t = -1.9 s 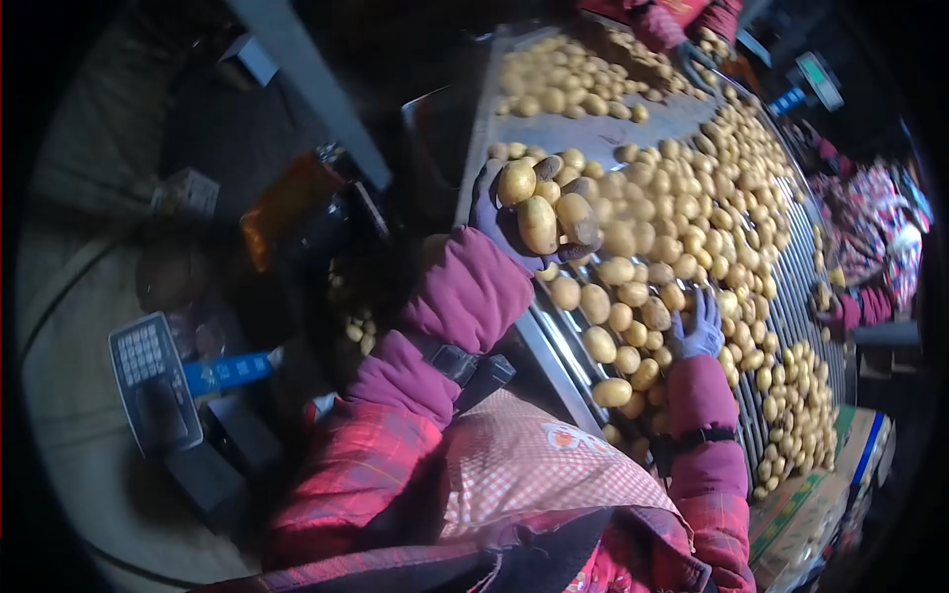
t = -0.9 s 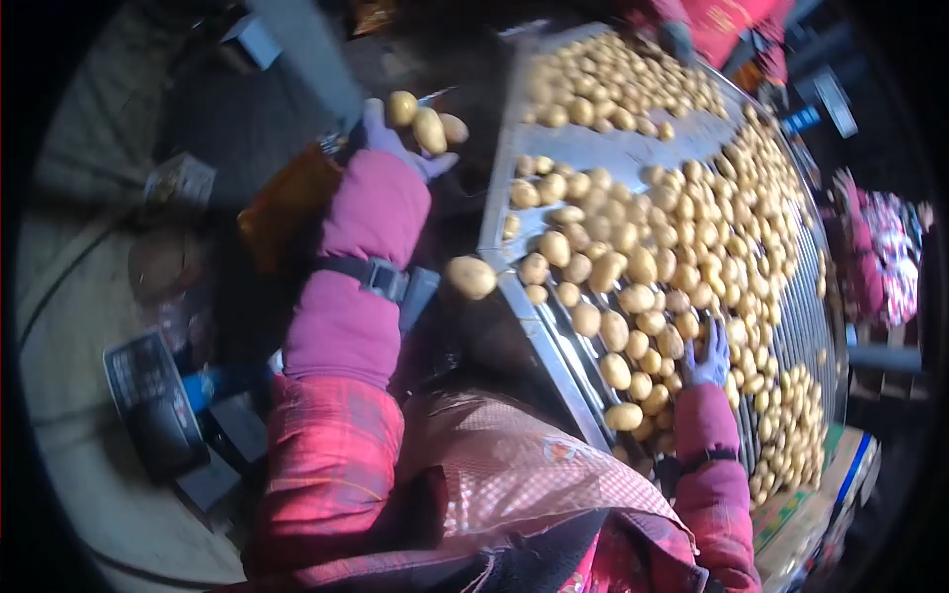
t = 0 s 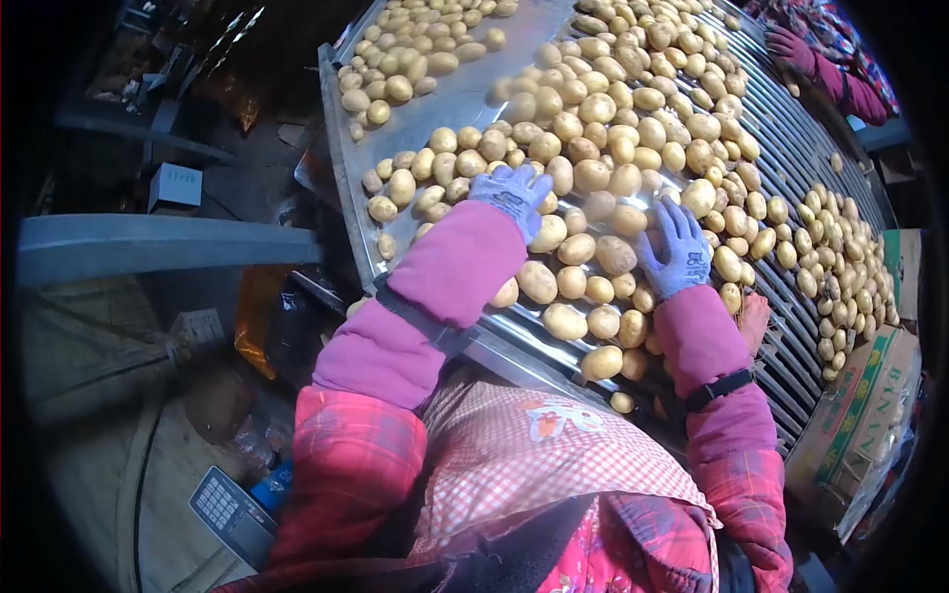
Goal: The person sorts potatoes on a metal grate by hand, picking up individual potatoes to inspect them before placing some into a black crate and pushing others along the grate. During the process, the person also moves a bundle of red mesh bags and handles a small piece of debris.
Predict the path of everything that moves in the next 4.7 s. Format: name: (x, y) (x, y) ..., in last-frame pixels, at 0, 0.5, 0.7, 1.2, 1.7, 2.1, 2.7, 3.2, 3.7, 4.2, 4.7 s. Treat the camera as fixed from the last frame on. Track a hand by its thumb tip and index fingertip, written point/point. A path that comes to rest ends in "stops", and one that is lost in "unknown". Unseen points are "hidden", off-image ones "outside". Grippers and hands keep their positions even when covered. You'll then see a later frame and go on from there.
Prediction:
yellow potato: hidden (529, 203) (533, 195) (433, 271) (481, 282) (503, 281) (529, 317) (519, 320) (511, 320) stops
yellow potato: (697, 199) (697, 199) (697, 199) (697, 199) (697, 199) (697, 199) (688, 203) (702, 196) (528, 271) (529, 270) (517, 264)
yellow potato: hidden hidden hidden hidden hidden hidden hidden hidden (686, 294) (685, 306) (599, 277)
left hand: (541, 221)/(549, 184) (535, 219)/(523, 179) (510, 186)/(527, 184) (395, 245)/(450, 242) (452, 260)/(495, 261) (467, 268)/(508, 248) (521, 265)/(551, 283) (522, 266)/(559, 262) (504, 255)/(553, 258) (497, 249)/(554, 254) (486, 250)/(548, 245)
right hand: (642, 238)/(658, 202) (643, 236)/(660, 205) (643, 236)/(659, 204) (649, 293)/(655, 256) (539, 304)/(534, 254) (674, 351)/(665, 317) (694, 216)/(688, 186) (697, 217)/(709, 182) (726, 289)/(743, 260) (681, 308)/(690, 283) (648, 263)/(633, 255)

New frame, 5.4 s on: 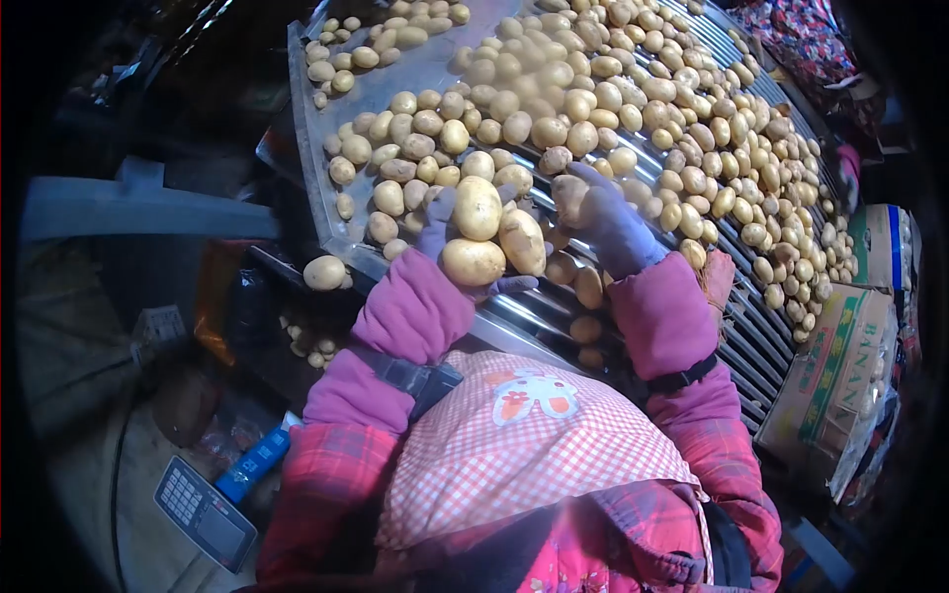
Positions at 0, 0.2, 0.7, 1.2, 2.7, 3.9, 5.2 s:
yellow potato: (473, 262) (470, 273) (270, 380) (286, 433) hidden hidden hidden
yellow potato: (476, 208) (471, 217) (234, 345) (257, 416) hidden hidden hidden
yellow potato: (522, 242) (521, 249) (290, 340) (290, 403) hidden hidden hidden
brownish potato: (572, 200) (524, 211) (262, 319) (270, 393) hidden hidden hidden
left hand: (455, 192)/(506, 183) (432, 198)/(492, 179) (230, 349)/(263, 350) (275, 415)/(265, 402) (190, 270)/(217, 235) (435, 132)/(409, 99) (453, 140)/(491, 146)
right hand: (590, 192)/(566, 172) (566, 209)/(542, 178) (453, 288)/(440, 245) (441, 319)/(420, 281) (440, 326)/(428, 284) (524, 88)/(521, 69) (481, 109)/(478, 75)

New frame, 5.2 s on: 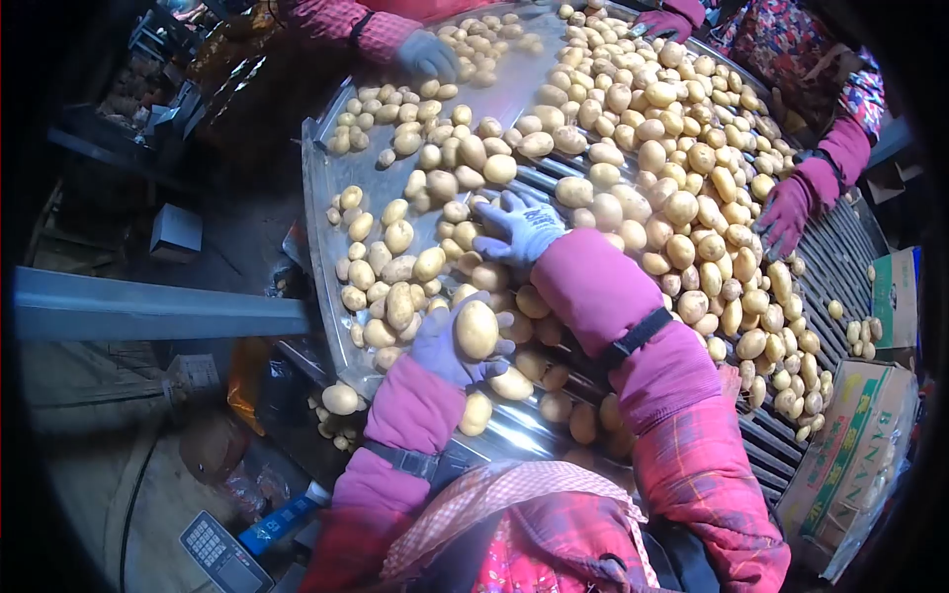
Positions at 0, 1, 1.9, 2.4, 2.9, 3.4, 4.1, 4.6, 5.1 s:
yellow potato: (476, 329) (472, 321) (447, 351) (415, 346) (426, 351) (420, 362) (425, 363) (415, 375) (336, 499)
yellow potato: hidden hidden (467, 319) (447, 315) (461, 323) (457, 337) (460, 339) (447, 352) (344, 477)
pale potato: hidden hidden hidden (417, 310) (434, 315) (416, 325) (420, 326) (406, 336) (321, 476)
yellow potato: hidden hidden hidden hidden (392, 302) (441, 296) (445, 302) (418, 316) (320, 454)
yellow potato: hidden hidden hidden hidden hidden hidden (631, 335) (560, 363) (535, 360)
left hand: (443, 305)/(487, 294) (432, 301)/(481, 285) (428, 302)/(470, 301) (389, 297)/(437, 278) (392, 297)/(449, 272) (472, 305)/(480, 291) (488, 325)/(487, 304) (443, 342)/(450, 318) (327, 459)/(320, 454)
right hand: (479, 248)/(478, 205) (641, 227)/(621, 184) (547, 197)/(548, 165) (504, 175)/(509, 155) (527, 170)/(531, 148) (584, 263)/(592, 227) (656, 320)/(631, 285) (567, 363)/(557, 317) (525, 349)/(511, 323)

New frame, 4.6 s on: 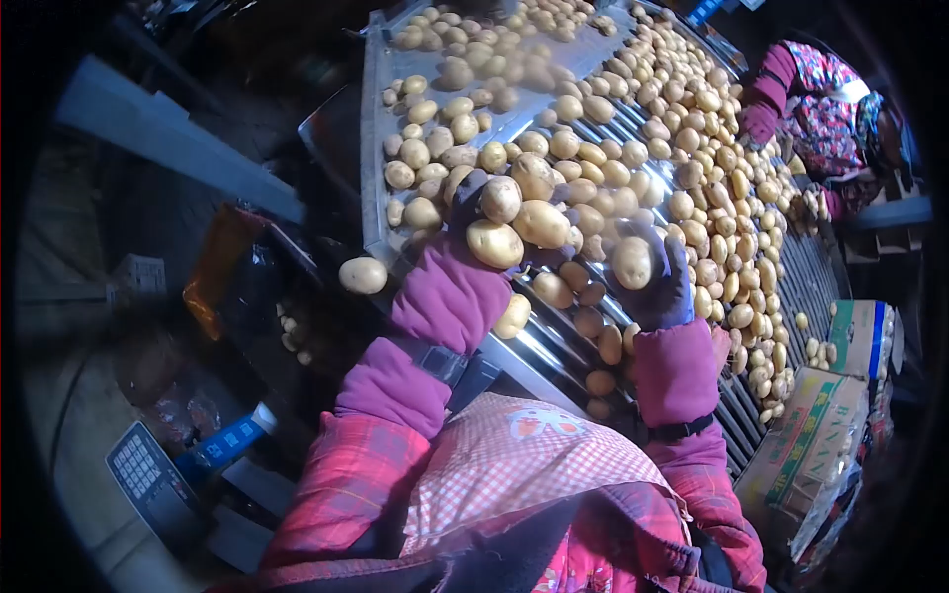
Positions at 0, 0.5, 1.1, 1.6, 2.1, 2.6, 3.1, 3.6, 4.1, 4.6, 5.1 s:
yellow potato: (495, 243) (317, 410) (281, 430) (174, 312) hidden hidden hidden hidden hidden hidden hidden
yellow potato: (541, 224) (335, 381) (287, 402) hidden hidden hidden hidden hidden hidden hidden hidden
pale potato: (500, 199) (303, 379) (264, 404) (155, 304) hidden hidden hidden hidden hidden hidden hidden
yellow potato: (532, 176) (310, 348) (264, 381) (174, 295) hidden hidden hidden hidden hidden hidden hidden
yellow potato: (632, 262) (592, 266) (569, 269) (574, 282) hidden hidden hidden hidden hidden hidden hidden
yellow potato: hidden hidden hidden hidden hidden hidden (462, 187) (462, 187) (480, 174) (551, 215) (559, 246)
left hand: (543, 211)/(555, 191) (315, 357)/(314, 346) (247, 399)/(263, 372) (187, 331)/(194, 307) (225, 328)/(248, 309) (249, 256)/(288, 233) (474, 229)/(510, 232) (420, 153)/(410, 144) (503, 192)/(490, 153) (574, 214)/(560, 186) (561, 221)/(566, 207)
right hand: (645, 259)/(631, 225) (591, 250)/(572, 229) (581, 231)/(547, 221) (596, 241)/(562, 229) (479, 253)/(447, 245) (625, 330)/(594, 313) (703, 311)/(702, 296) (571, 232)/(593, 180) (657, 226)/(659, 202) (606, 185)/(604, 164) (626, 245)/(621, 208)

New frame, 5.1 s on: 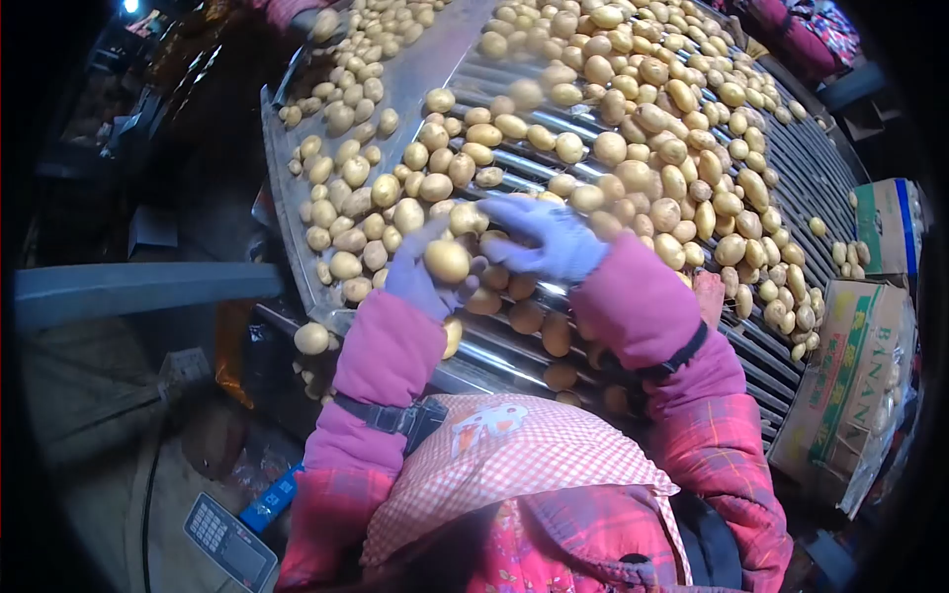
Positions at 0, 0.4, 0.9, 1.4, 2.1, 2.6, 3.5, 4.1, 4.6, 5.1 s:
yellow potato: (446, 262) (475, 278) (462, 293) (454, 295) (448, 298) (447, 299) (458, 310) (485, 322) (485, 321) (514, 273)
round brownish potato: hidden (511, 207) (511, 207) (486, 192) (442, 252) (446, 245) (452, 258) (480, 271) (477, 273) (505, 230)
yellow potato: hidden hidden hidden hidden hidden hidden hidden (603, 203) (634, 215) (593, 213)
bundle of red mesh bags: (709, 299) (709, 299) (709, 299) (709, 299) (709, 299) (709, 299) (663, 334) hidden hidden hidden
left hand: (433, 240)/(450, 216) (442, 247)/(475, 241) (467, 268)/(475, 248) (437, 237)/(478, 228) (416, 230)/(472, 232) (419, 236)/(468, 233) (422, 239)/(472, 234) (456, 249)/(520, 254) (453, 246)/(525, 253) (483, 198)/(548, 205)
right hand: (500, 243)/(487, 202) (575, 226)/(580, 186) (559, 119)/(569, 88) (535, 154)/(525, 129) (648, 160)/(658, 130) (610, 282)/(614, 241) (689, 198)/(710, 181) (591, 234)/(593, 207) (648, 206)/(631, 191) (629, 168)/(644, 150)

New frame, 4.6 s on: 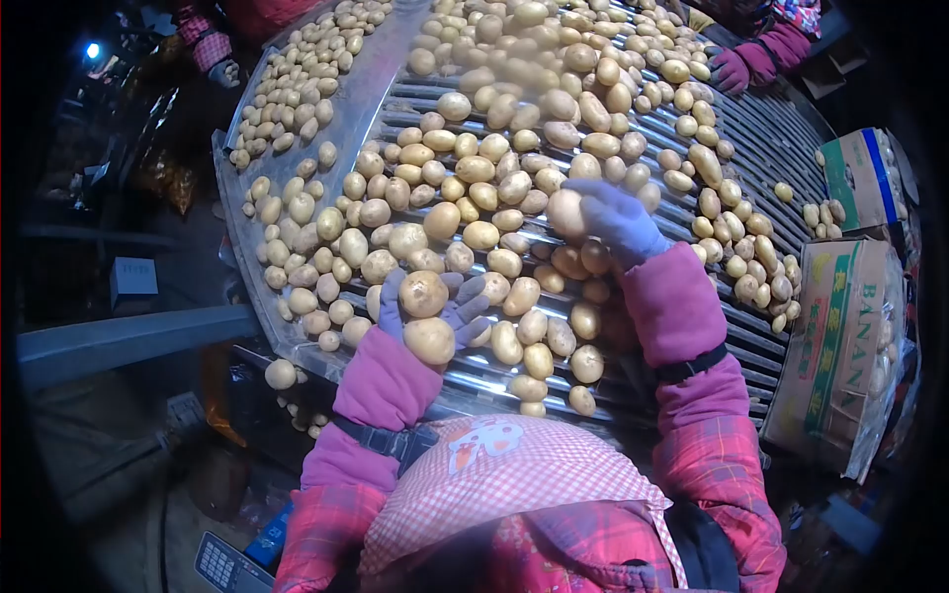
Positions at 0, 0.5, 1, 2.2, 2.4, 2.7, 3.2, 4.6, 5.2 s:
yellow potato: (429, 341) (450, 291) (443, 257) (416, 255) (429, 263) (431, 251) (424, 267) (244, 480) (225, 449)
round brownish potato: (423, 294) (443, 245) (439, 218) (433, 221) (448, 233) (446, 225) (427, 217) (236, 455) (215, 438)
yellow potato: (568, 213) (522, 219) (473, 225) (458, 235) (474, 246) (470, 232) (463, 239) (236, 459) (214, 429)
long yellow potato: hidden hidden hidden (463, 193) (482, 204) (475, 194) (459, 197) (218, 446) (202, 428)
large round potato: hidden hidden hidden hidden (581, 55) (557, 64) (517, 158) (350, 322) (364, 329)
left hand: (389, 272)/(460, 268) (411, 221)/(477, 217) (401, 195)/(460, 184) (458, 173)/(488, 175) (455, 180)/(489, 179) (431, 187)/(478, 179) (388, 195)/(438, 177) (219, 471)/(220, 463) (201, 456)/(201, 428)
right hand: (580, 202)/(563, 189) (564, 164)/(581, 143) (554, 111)/(554, 86) (507, 169)/(491, 141) (568, 53)/(585, 34) (554, 48)/(550, 47) (552, 124)/(497, 137) (340, 303)/(335, 305) (355, 307)/(345, 310)

